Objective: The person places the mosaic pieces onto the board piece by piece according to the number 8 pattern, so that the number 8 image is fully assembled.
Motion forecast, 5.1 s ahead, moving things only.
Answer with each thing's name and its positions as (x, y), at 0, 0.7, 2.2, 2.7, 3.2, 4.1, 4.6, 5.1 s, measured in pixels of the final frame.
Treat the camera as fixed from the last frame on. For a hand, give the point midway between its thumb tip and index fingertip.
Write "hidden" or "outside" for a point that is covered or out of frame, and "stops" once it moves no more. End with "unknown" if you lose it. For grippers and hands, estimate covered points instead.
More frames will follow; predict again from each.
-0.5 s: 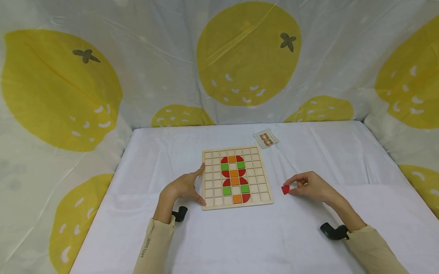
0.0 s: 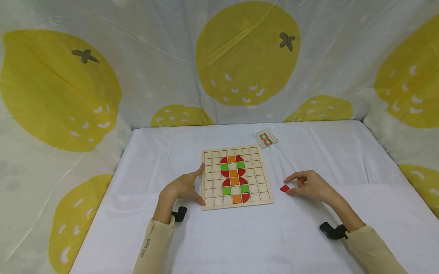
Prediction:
red quarter-circle mosaic piece: (285, 189) (284, 187) (229, 198) stops
right hand: (281, 190) (279, 190) (224, 202) stops

